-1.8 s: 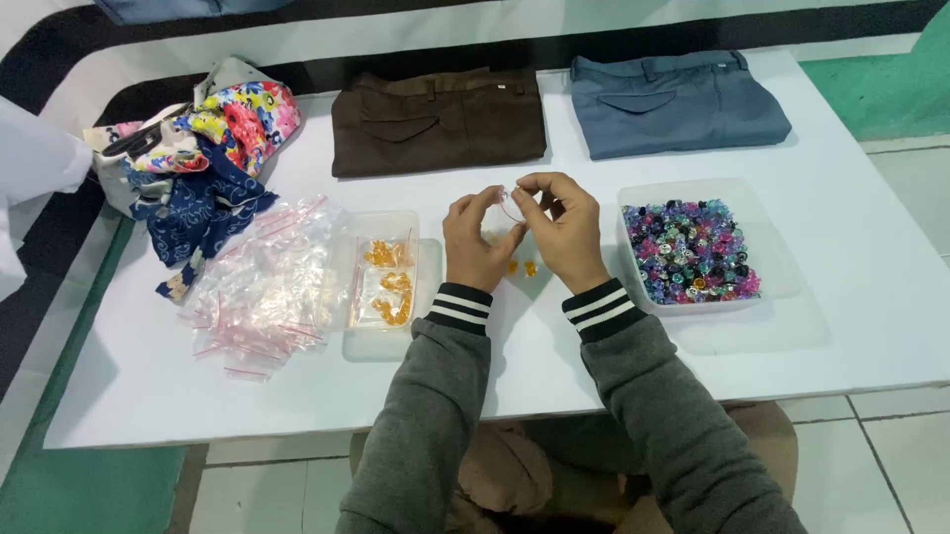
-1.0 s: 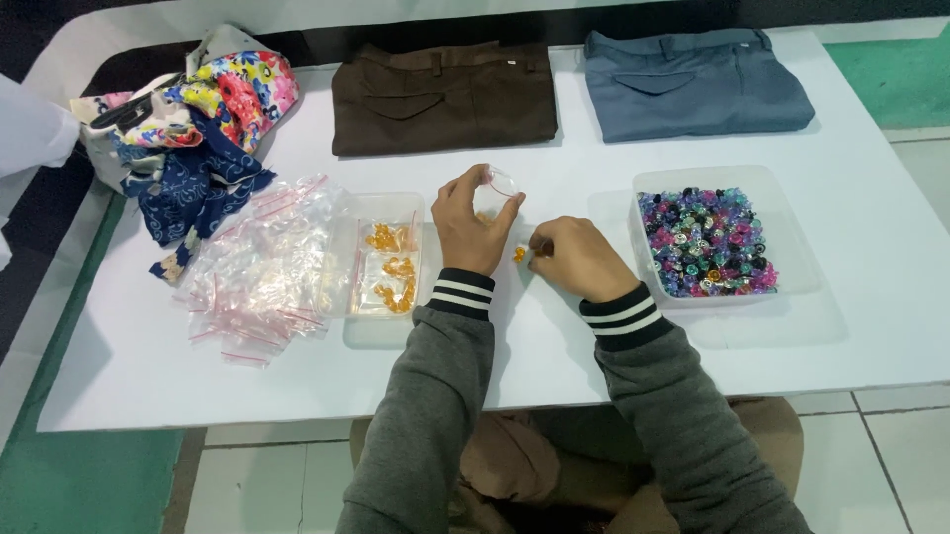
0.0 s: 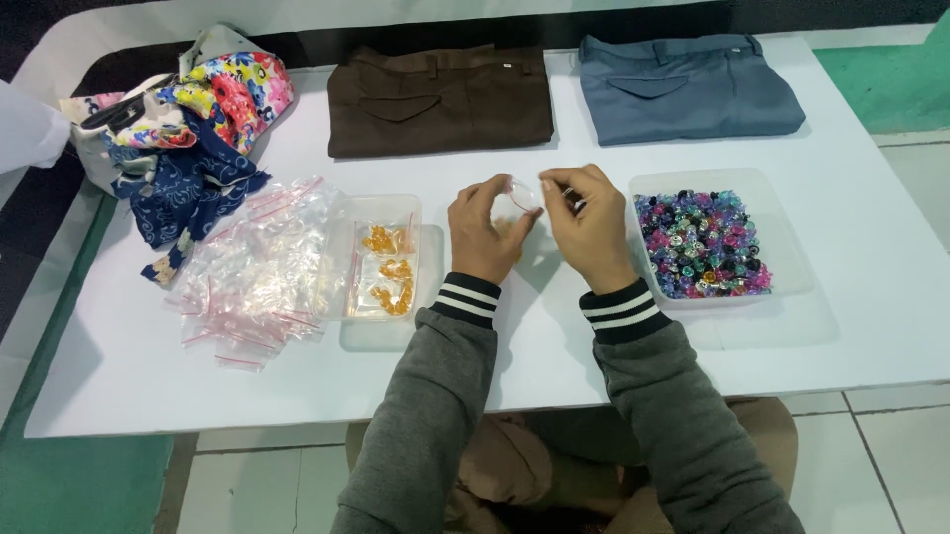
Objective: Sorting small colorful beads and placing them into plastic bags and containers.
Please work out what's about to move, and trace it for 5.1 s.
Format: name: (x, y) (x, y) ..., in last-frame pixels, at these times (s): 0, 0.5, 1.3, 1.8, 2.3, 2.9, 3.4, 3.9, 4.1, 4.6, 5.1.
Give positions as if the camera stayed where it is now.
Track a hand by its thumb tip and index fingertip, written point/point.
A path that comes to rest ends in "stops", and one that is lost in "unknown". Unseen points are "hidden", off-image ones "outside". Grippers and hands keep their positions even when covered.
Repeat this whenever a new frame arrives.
small clear zip bag: (512, 208) (494, 202) (517, 215) (515, 219) (528, 218) (490, 238) (367, 253) (367, 257) (391, 259) (398, 279) (398, 279)
left hand: (536, 211)/(509, 178) (523, 200)/(488, 173) (543, 220)/(518, 184) (524, 205)/(521, 192) (528, 211)/(523, 206) (480, 247)/(474, 229) (349, 249)/(334, 222) (354, 273)/(354, 272) (377, 278)/(380, 268) (546, 310)/(540, 289) (691, 237)/(703, 228)
right hand: (547, 181)/(540, 178) (533, 250)/(524, 251) (532, 197)/(532, 187) (538, 209)/(529, 207) (537, 203)/(537, 171) (524, 228)/(524, 192) (381, 249)/(377, 216) (365, 264)/(390, 272) (395, 270)/(404, 271) (589, 320)/(576, 296) (775, 243)/(753, 257)

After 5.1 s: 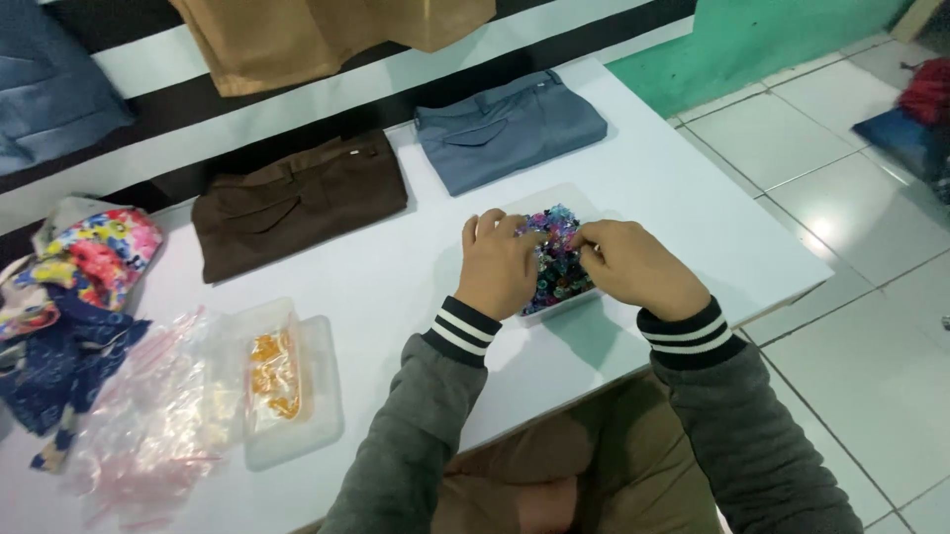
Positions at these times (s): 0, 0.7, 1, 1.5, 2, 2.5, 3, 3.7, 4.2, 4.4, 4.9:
left hand: (530, 254)/(540, 243) (500, 254)/(516, 238) (499, 258)/(514, 240) (501, 255)/(510, 243) (500, 257)/(509, 246) (499, 255)/(509, 245) (499, 256)/(508, 246) (527, 285)/(528, 273) (519, 274)/(521, 262) stops
right hand: (587, 241)/(582, 256) (545, 249)/(539, 238) (557, 231)/(557, 225) (543, 257)/(540, 255) (591, 258)/(578, 275) (572, 250)/(559, 237) (551, 275)/(590, 316) (557, 231)/(542, 218) (568, 237)/(559, 221) (544, 253)/(537, 232) (566, 249)/(570, 233)

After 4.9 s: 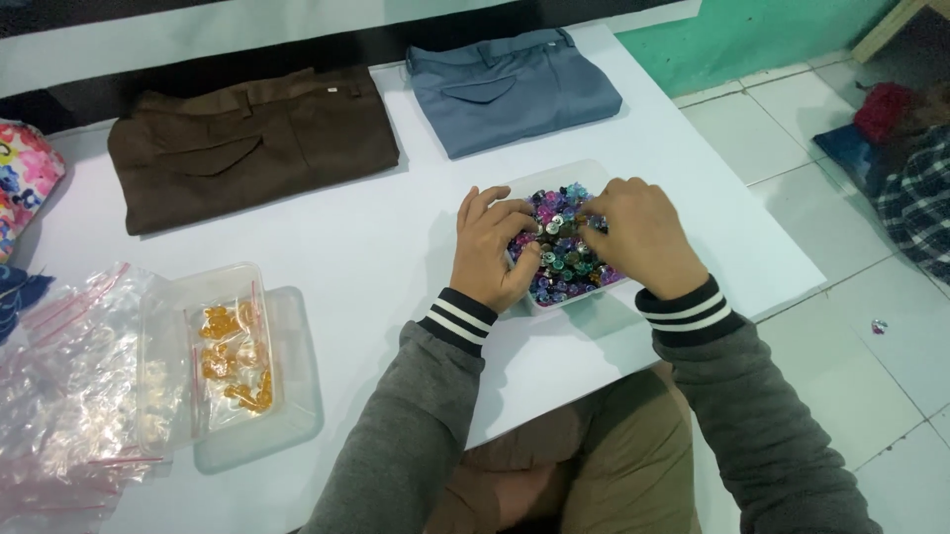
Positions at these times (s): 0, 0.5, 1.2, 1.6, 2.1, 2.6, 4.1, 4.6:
left hand: (537, 246)/(537, 237) (536, 245)/(536, 232) (529, 209)/(533, 192) (521, 209)/(534, 198) (521, 209)/(532, 190) (526, 211)/(532, 190) (520, 214)/(527, 195) (518, 214)/(523, 195)
right hand: (584, 229)/(587, 212) (580, 217)/(578, 204) (536, 195)/(524, 219) (536, 265)/(550, 289) (591, 223)/(570, 217) (563, 224)/(557, 204) (589, 224)/(574, 214) (583, 232)/(569, 229)

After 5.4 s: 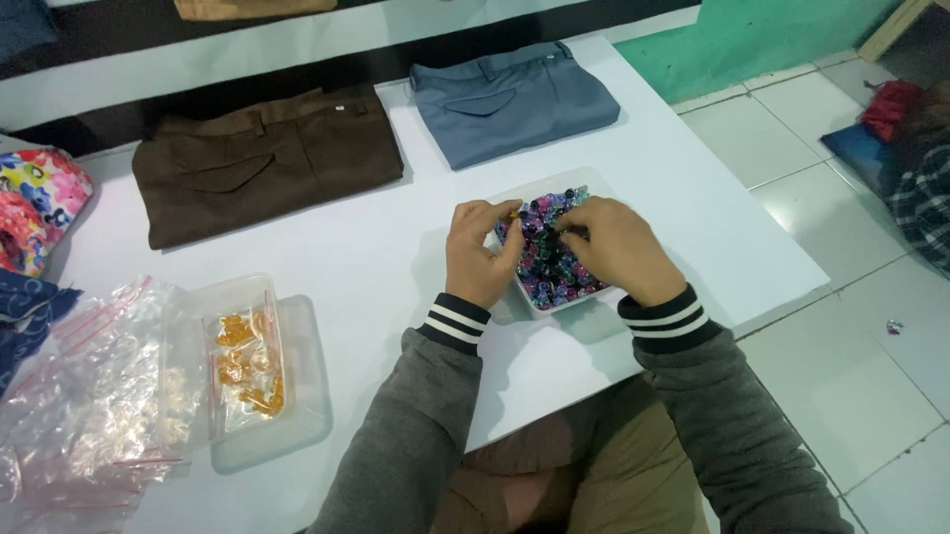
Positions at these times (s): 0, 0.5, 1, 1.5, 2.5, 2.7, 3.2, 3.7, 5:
orange bead: (514, 215) (517, 214) (481, 219) (380, 261) (395, 272) stops
orange bead: hidden (563, 221) (567, 218) (411, 284) (406, 266) stops
left hand: (516, 219)/(521, 201) (519, 219)/(523, 197) (487, 219)/(486, 203) (385, 267)/(382, 250) (388, 293)/(366, 274) (408, 310)/(372, 287) (506, 423)/(463, 373) (560, 374)/(565, 338) (527, 250)/(545, 228)
right hand: (566, 236)/(562, 227) (572, 228)/(561, 216) (571, 219)/(569, 215) (416, 290)/(407, 283) (418, 288)/(413, 269) (423, 309)/(423, 279) (527, 432)/(516, 375) (634, 356)/(624, 322) (603, 311)/(588, 237)

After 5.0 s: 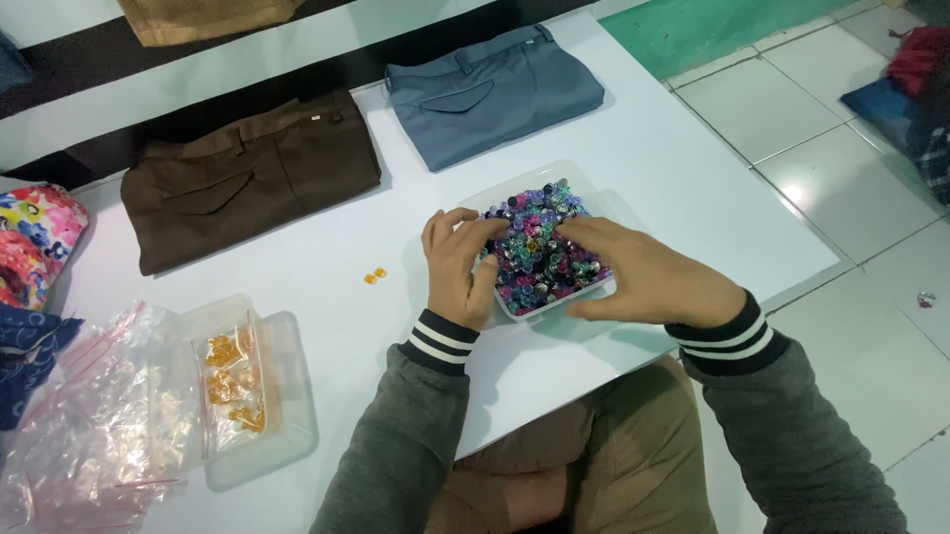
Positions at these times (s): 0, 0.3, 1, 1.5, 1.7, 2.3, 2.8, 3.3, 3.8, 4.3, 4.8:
left hand: (490, 251)/(512, 225) (486, 250)/(509, 222) (495, 258)/(511, 233) (496, 253)/(509, 230) (500, 246)/(508, 224) (506, 237)/(507, 221) (485, 229)/(491, 221) stops
right hand: (573, 310)/(558, 231) (573, 264)/(557, 232) (557, 231)/(550, 217) (549, 229)/(542, 225) (544, 218)/(544, 211) (509, 222)/(509, 244) (482, 286)/(517, 316) (535, 215)/(543, 235) (522, 248)/(534, 269) (522, 290)/(523, 280) (551, 238)/(559, 233)

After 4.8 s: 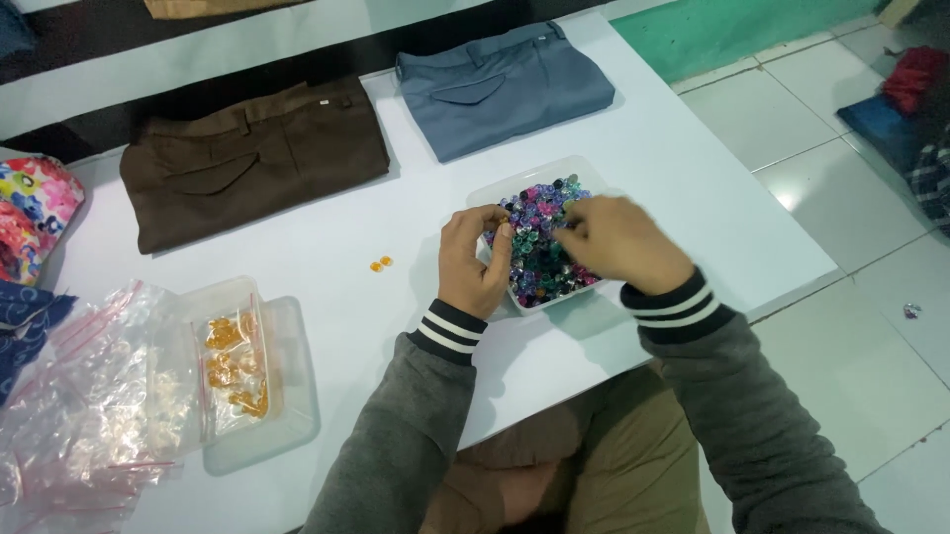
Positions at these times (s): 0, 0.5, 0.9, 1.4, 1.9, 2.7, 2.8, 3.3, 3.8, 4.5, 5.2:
orange bead: (505, 221) (504, 221) (503, 221) (525, 208) (531, 200) (517, 201) stops
left hand: (504, 223)/(508, 214) (506, 223)/(509, 214) (504, 223)/(503, 212) (526, 214)/(523, 203) (526, 205)/(531, 195) (519, 201)/(519, 193) (519, 202)/(519, 194) stops
right hand: (563, 233)/(570, 229) (571, 205)/(571, 200) (554, 236)/(543, 220) (583, 202)/(589, 199) (578, 208)/(549, 189) (585, 218)/(564, 217) (586, 219)/(572, 212) (579, 210)/(568, 199) (578, 179)/(574, 182) (576, 194)/(575, 183) (576, 198)/(574, 189)

